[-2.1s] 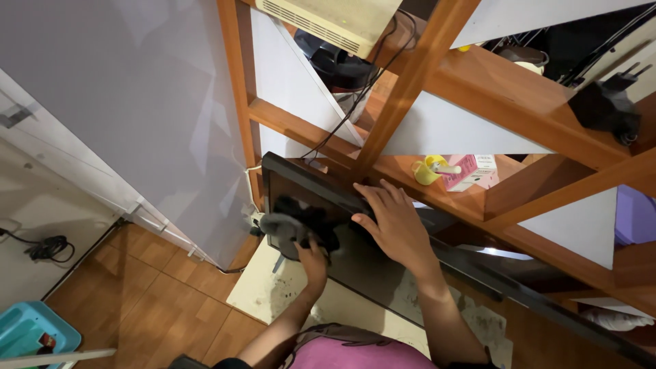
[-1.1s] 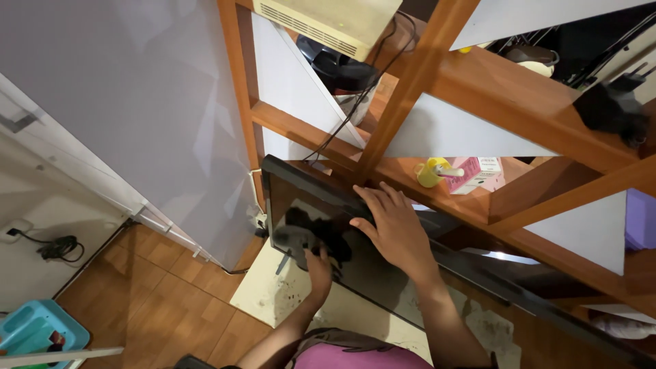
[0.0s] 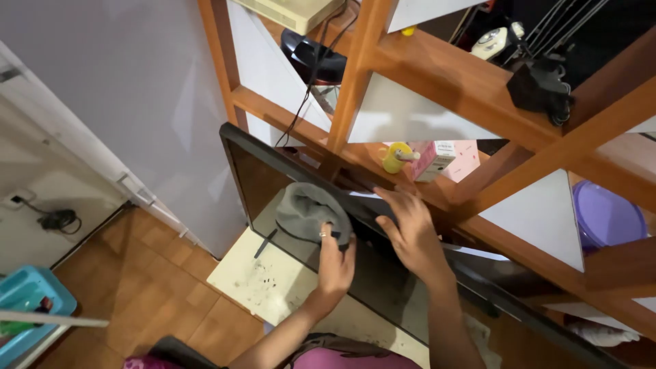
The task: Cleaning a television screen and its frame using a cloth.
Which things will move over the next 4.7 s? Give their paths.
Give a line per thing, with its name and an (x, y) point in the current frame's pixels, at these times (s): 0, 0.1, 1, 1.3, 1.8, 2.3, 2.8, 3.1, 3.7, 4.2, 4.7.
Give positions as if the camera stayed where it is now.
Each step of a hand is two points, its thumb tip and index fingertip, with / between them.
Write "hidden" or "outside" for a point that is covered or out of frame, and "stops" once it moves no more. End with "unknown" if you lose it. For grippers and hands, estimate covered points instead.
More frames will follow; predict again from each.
gray cleaning cloth: (312, 212) (317, 216) (335, 227) (341, 242) (358, 222) (355, 258) (367, 226) (362, 234) (335, 239) (367, 252) (344, 245)
left hand: (352, 238)/(337, 219) (358, 247)/(344, 226) (366, 252)/(346, 232) (368, 257)/(352, 242) (382, 246)/(377, 238) (377, 268)/(367, 263) (396, 251)/(391, 240) (396, 265)/(386, 247) (359, 250)/(342, 237) (398, 284)/(388, 263) (367, 257)/(346, 246)
right hand: (379, 215)/(382, 190) (375, 221)/(376, 193) (391, 217)/(397, 179) (396, 220)/(401, 191) (396, 215)/(399, 192) (394, 220)/(396, 196) (411, 200)/(401, 186) (413, 208)/(409, 199) (399, 209)/(402, 208) stops

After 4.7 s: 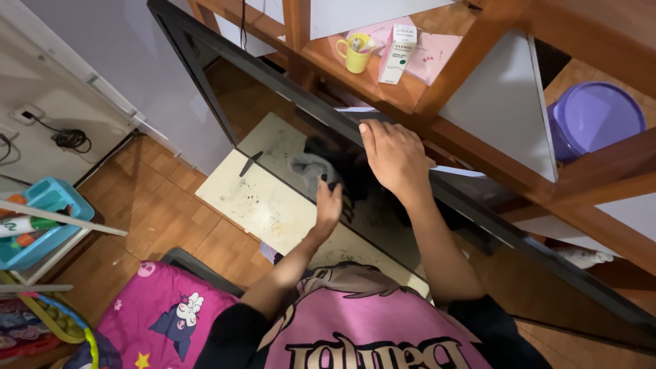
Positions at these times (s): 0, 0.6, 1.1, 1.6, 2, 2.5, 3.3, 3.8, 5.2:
gray cleaning cloth: (316, 172) (346, 187) (415, 215) (565, 304) (468, 222) (595, 270) (489, 260) (467, 238) (624, 277)
left hand: (338, 185)/(319, 174) (365, 228)/(361, 207) (409, 263)/(409, 246) (453, 151)/(450, 147) (437, 129)/(428, 127) (425, 121)/(411, 122) (435, 127)/(420, 129) (435, 128)/(421, 128) (507, 186)/(512, 172)
right hand: (363, 128)/(369, 130) (391, 137)/(383, 127) (391, 289)/(422, 218) (538, 320)/(571, 319) (445, 241)/(444, 211) (538, 274)/(588, 252) (459, 242)/(464, 242) (438, 218)/(451, 222) (581, 287)/(621, 270)

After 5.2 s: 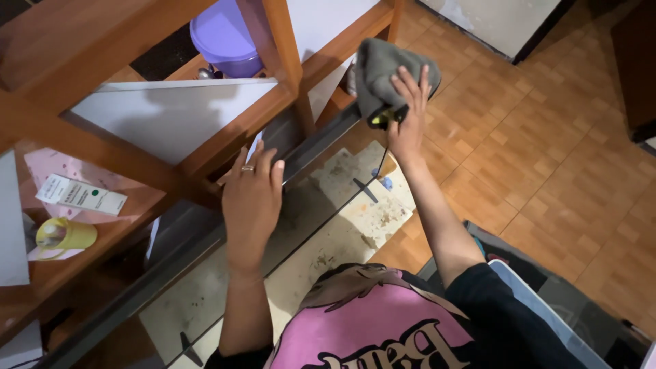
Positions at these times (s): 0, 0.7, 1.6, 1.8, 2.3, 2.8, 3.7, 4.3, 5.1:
gray cleaning cloth: (393, 80) (356, 133) (393, 86) (389, 116) (364, 107) (387, 132) (344, 176) (385, 131) (388, 127)
left hand: (282, 163)/(272, 151) (287, 150)/(290, 140) (294, 145)/(294, 126) (293, 146)/(294, 126) (295, 150)/(295, 129) (294, 150)/(293, 129) (292, 149)/(291, 133) (287, 153)/(288, 139) (267, 162)/(262, 137)
right hand: (395, 110)/(386, 81) (351, 163)/(345, 140) (374, 114)/(391, 93) (372, 134)/(381, 127) (354, 119)/(361, 97) (372, 150)/(386, 136) (334, 193)/(349, 172) (366, 146)/(372, 138) (373, 145)/(384, 130)

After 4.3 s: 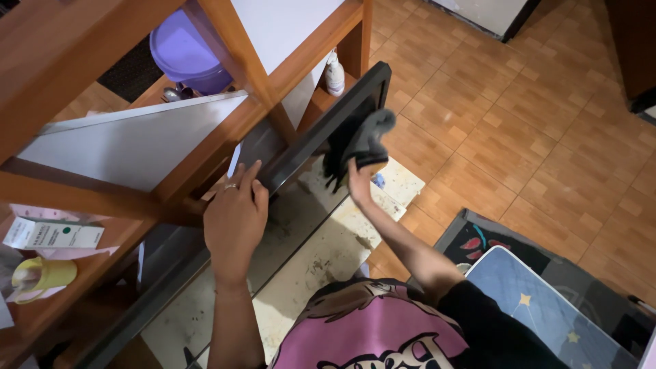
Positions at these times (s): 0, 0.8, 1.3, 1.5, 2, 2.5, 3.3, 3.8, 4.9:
gray cleaning cloth: (369, 139) (371, 136) (308, 217) (306, 202) (331, 195) (338, 169) (301, 210) (358, 109) (360, 100)
left hand: (255, 182)/(257, 166) (232, 196)/(226, 169) (221, 214)/(213, 198) (218, 211)/(210, 197) (223, 215)/(221, 205) (224, 218)/(221, 206) (222, 215)/(219, 213) (220, 217)/(216, 220) (207, 226)/(210, 215)
right hand: (350, 157)/(357, 148) (357, 156)/(368, 140) (298, 243)/(301, 218) (293, 220)/(309, 192) (312, 210)/(320, 195) (327, 188)/(330, 175) (289, 233)/(309, 205) (357, 124)/(388, 96) (365, 119)/(358, 85)

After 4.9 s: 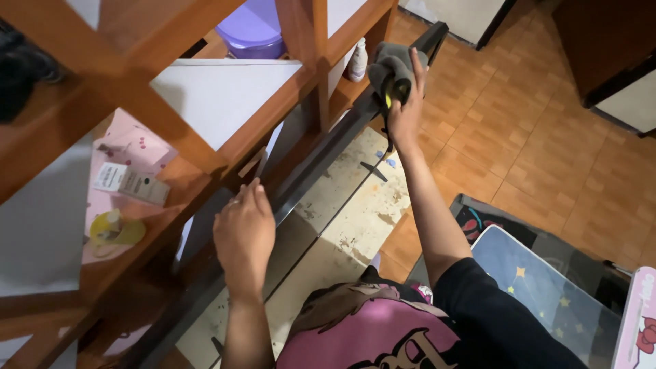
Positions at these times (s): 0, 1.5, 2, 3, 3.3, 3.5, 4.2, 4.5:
gray cleaning cloth: (396, 74) (380, 152) (394, 139) (353, 155) (286, 240) (288, 234) (306, 224) (309, 204)
left hand: (259, 189)/(256, 183) (297, 177)/(285, 161) (303, 179)/(291, 163) (209, 226)/(203, 217) (213, 224)/(206, 217) (214, 225)/(207, 218) (219, 229)/(212, 220) (219, 227)/(212, 221)
right hand: (400, 93)/(395, 59) (368, 168)/(379, 158) (388, 152)/(385, 148) (343, 170)/(348, 163) (279, 267)/(297, 235) (283, 266)/(284, 229) (295, 246)/(300, 228) (295, 231)/(302, 203)

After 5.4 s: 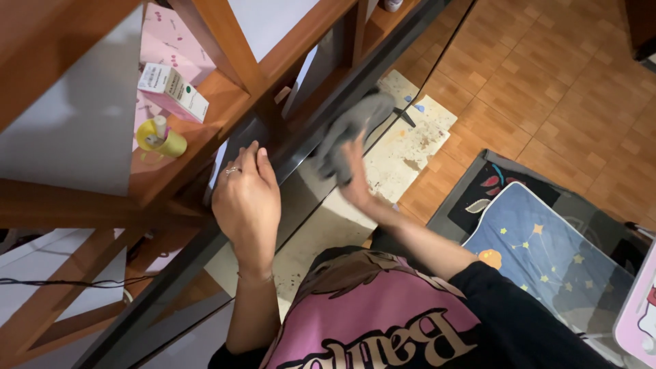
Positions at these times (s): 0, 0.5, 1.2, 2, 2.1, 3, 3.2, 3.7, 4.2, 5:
gray cleaning cloth: (354, 131) (341, 164) (366, 136) (365, 137) (336, 176) (355, 129) (351, 117) (346, 113) (274, 203) (260, 222)
left hand: (261, 151)/(254, 147) (265, 151)/(257, 147) (267, 149)/(261, 146) (269, 148)/(263, 148) (270, 149)/(263, 151) (281, 149)/(271, 127) (242, 161)/(233, 132) (181, 192)/(159, 182) (160, 209)/(154, 200) (165, 205)/(161, 202)
right hand: (332, 159)/(343, 129) (328, 183)/(324, 180) (362, 143)/(350, 141) (364, 138)/(347, 138) (342, 161)/(324, 165) (371, 134)/(347, 127) (391, 115)/(347, 110) (344, 120)/(358, 110) (252, 231)/(281, 192) (239, 250)/(255, 218)

